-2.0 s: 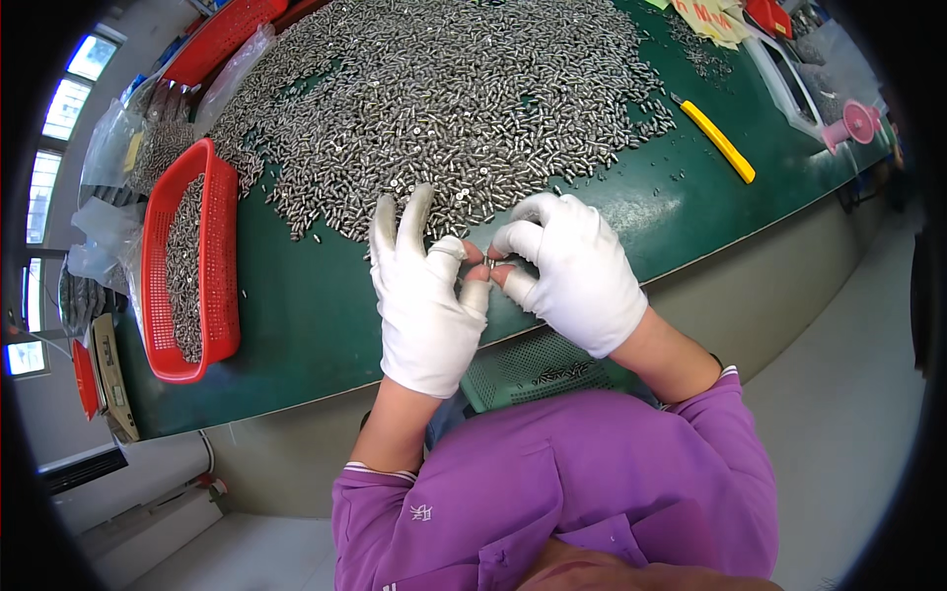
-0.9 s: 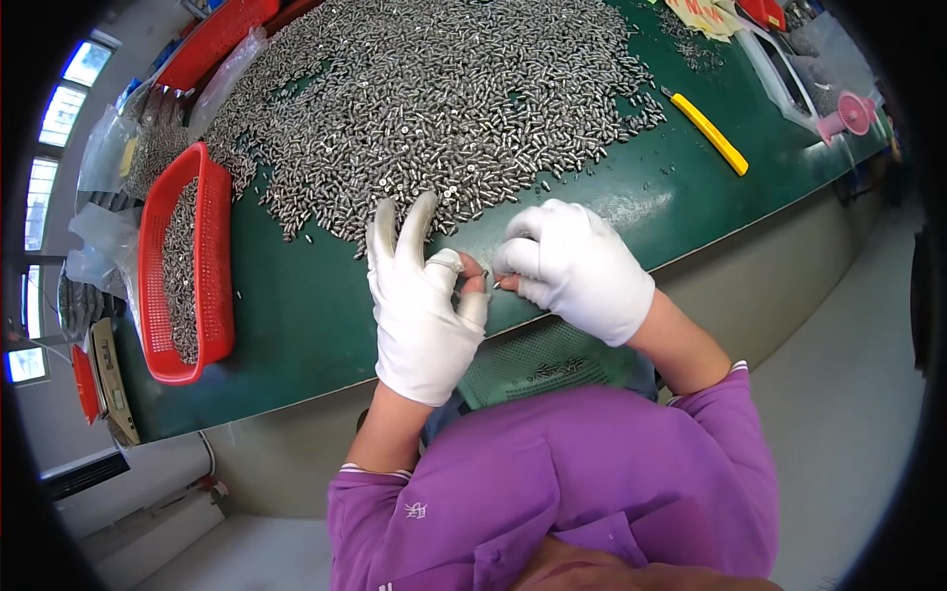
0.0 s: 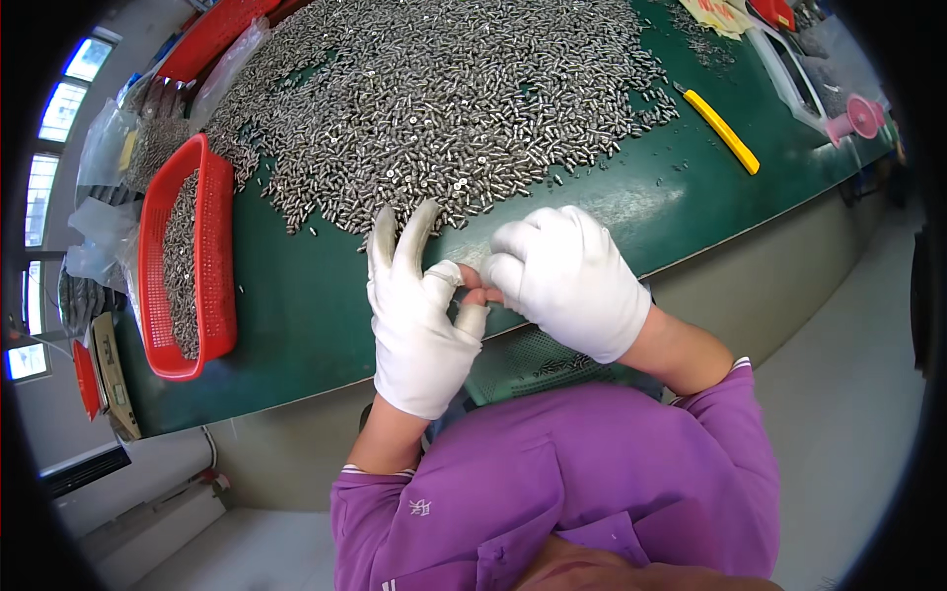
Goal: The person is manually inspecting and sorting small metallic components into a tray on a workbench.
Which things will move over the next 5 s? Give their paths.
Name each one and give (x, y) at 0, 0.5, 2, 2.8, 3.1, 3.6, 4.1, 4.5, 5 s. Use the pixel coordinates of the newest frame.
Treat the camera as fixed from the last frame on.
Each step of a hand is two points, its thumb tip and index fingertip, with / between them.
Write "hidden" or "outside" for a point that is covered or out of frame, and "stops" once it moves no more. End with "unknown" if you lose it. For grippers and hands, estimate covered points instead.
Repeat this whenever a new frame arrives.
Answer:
small metal pin: hidden hidden hidden hidden hidden (512, 284) (495, 289) (490, 294) (481, 291)
left hand: (471, 290)/(464, 279) (472, 292)/(457, 286) (461, 287)/(456, 276) (450, 265)/(443, 243) (456, 239)/(450, 222) (471, 295)/(474, 287) (469, 295)/(462, 283) stops
right hand: (492, 284)/(510, 274) (479, 294)/(496, 270) (504, 287)/(497, 271) (522, 230)/(514, 211) (504, 222)/(504, 213) (524, 283)/(518, 274) (509, 289)/(523, 275) (507, 306)/(513, 285) (489, 298)/(501, 284)

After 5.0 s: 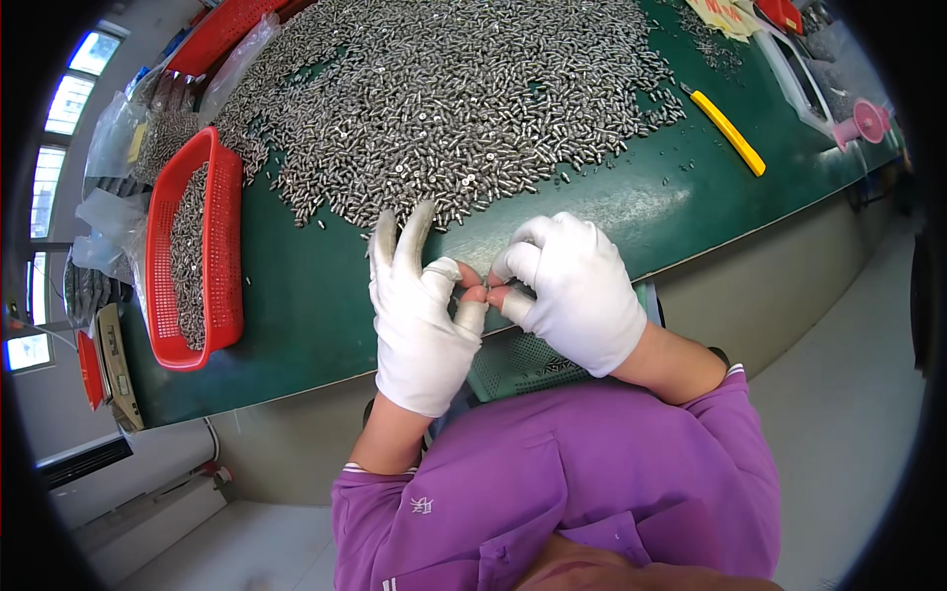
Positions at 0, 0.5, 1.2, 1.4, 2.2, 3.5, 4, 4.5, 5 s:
left hand: (472, 288)/(462, 277) (475, 282)/(466, 269) (467, 288)/(460, 278) (467, 285)/(461, 273) (454, 258)/(447, 247) (457, 281)/(445, 277) (491, 280)/(484, 274) (492, 285)/(485, 276) (490, 289)/(482, 282)
right hand: (494, 293)/(507, 280) (496, 285)/(504, 273) (494, 294)/(504, 274) (507, 284)/(514, 265) (538, 252)/(542, 238) (536, 216)/(540, 206) (527, 270)/(535, 261) stops

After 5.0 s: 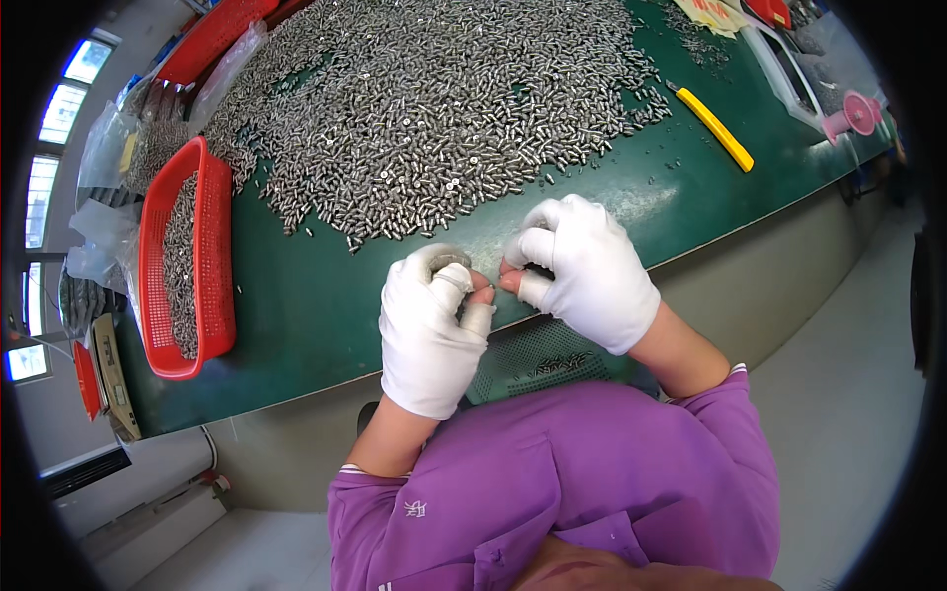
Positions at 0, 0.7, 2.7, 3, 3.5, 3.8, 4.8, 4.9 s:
small metal pin: (493, 287) (523, 318) hidden hidden hidden hidden hidden hidden
small metal pin: hidden hidden (466, 272) (468, 271) (472, 272) (473, 273) (470, 275) (488, 282)
small metal pin: hidden hidden hidden hidden hidden (493, 257) (497, 264) (499, 278)
left hand: (478, 293)/(469, 285) (496, 323)/(494, 320) (446, 278)/(438, 275) (458, 282)/(448, 276) (457, 282)/(447, 279) (456, 283)/(448, 278) (458, 285)/(452, 279) (471, 289)/(465, 286)
right hand: (511, 278)/(516, 267) (538, 306)/(532, 298) (477, 249)/(468, 234) (472, 229)/(464, 214) (499, 281)/(494, 271) (503, 266)/(507, 257) (503, 271)/(503, 257) (505, 285)/(504, 268)

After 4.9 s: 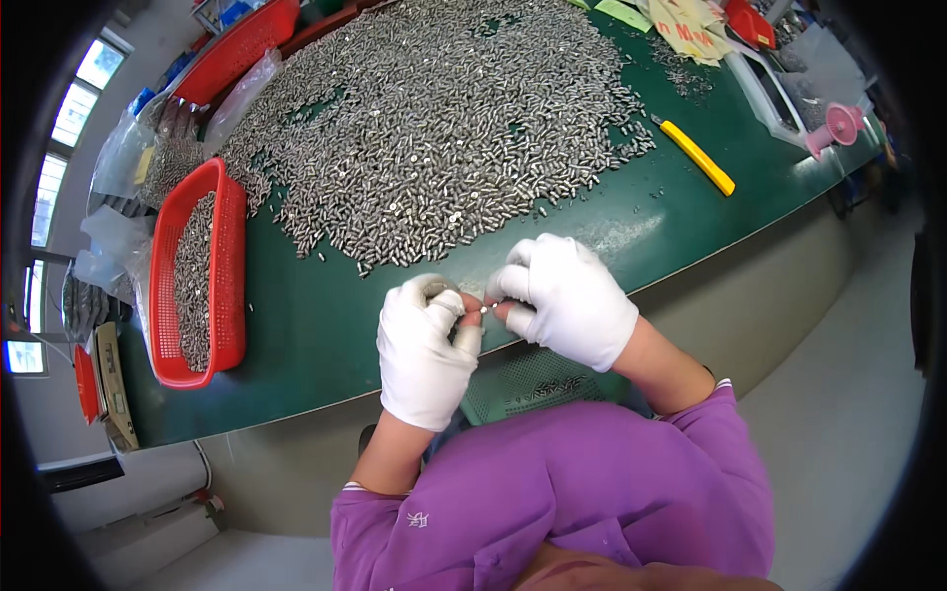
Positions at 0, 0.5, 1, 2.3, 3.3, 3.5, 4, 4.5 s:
small metal pin: hidden hidden hidden (487, 291) (482, 305) stops
left hand: (468, 315)/(463, 312) (456, 318)/(457, 297) (445, 280)/(440, 265) (480, 296)/(472, 289) (469, 306)/(468, 298) (467, 302)/(462, 293) (467, 312)/(455, 302) (464, 318)/(455, 307)
right hand: (500, 311)/(499, 295) (531, 292)/(523, 271) (482, 252)/(477, 239) (502, 294)/(509, 285) (501, 300)/(496, 291) (500, 302)/(492, 295) (493, 304)/(502, 295) (499, 306)/(507, 300)

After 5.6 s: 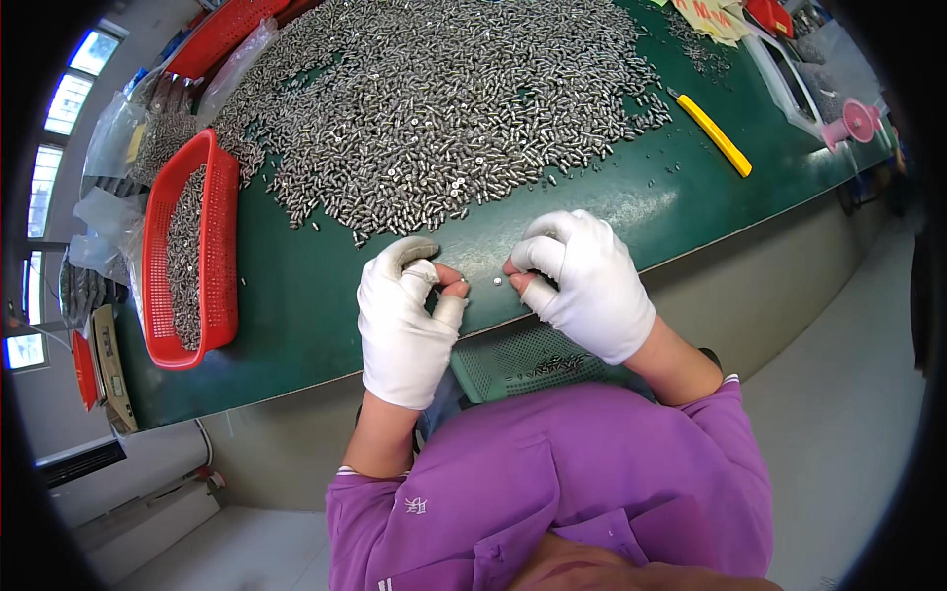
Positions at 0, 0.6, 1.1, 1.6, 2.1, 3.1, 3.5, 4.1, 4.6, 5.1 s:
left hand: (457, 291)/(444, 280) (446, 291)/(442, 274) (472, 322)/(470, 304) (425, 272)/(418, 238) (480, 258)/(457, 194) (497, 248)/(445, 155) (498, 241)/(421, 155) (461, 234)/(431, 179) (466, 272)/(464, 267) (480, 286)/(478, 275)

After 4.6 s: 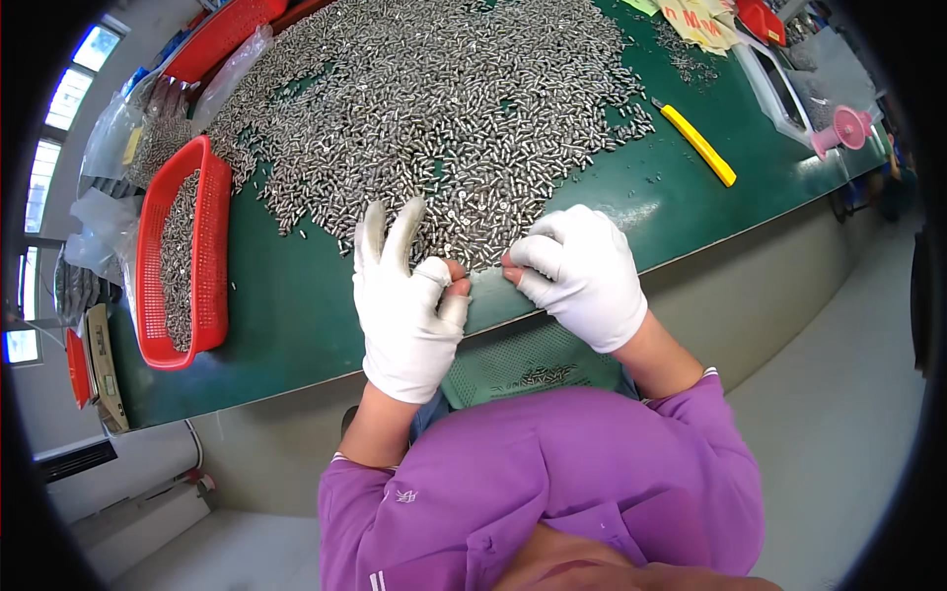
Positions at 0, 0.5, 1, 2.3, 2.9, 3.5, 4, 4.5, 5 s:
small metal pin: (465, 278) (475, 290) (479, 287) (475, 293) (489, 298) hidden hidden hidden hidden
small metal pin: (502, 266) (506, 269) (502, 281) (505, 289) (504, 301) hidden hidden hidden hidden
left hand: (448, 280)/(445, 275) (461, 294)/(458, 283) (467, 290)/(457, 279) (462, 300)/(457, 284) (469, 305)/(465, 296) (447, 283)/(438, 269) (459, 300)/(459, 284) (452, 288)/(448, 277) (463, 297)/(457, 290)
right hand: (509, 271)/(517, 267) (515, 273)/(520, 266) (512, 286)/(519, 276) (511, 292)/(509, 277) (509, 310)/(513, 285) (512, 281)/(510, 268) (507, 293)/(503, 282) (507, 294)/(501, 284) (512, 291)/(511, 281)

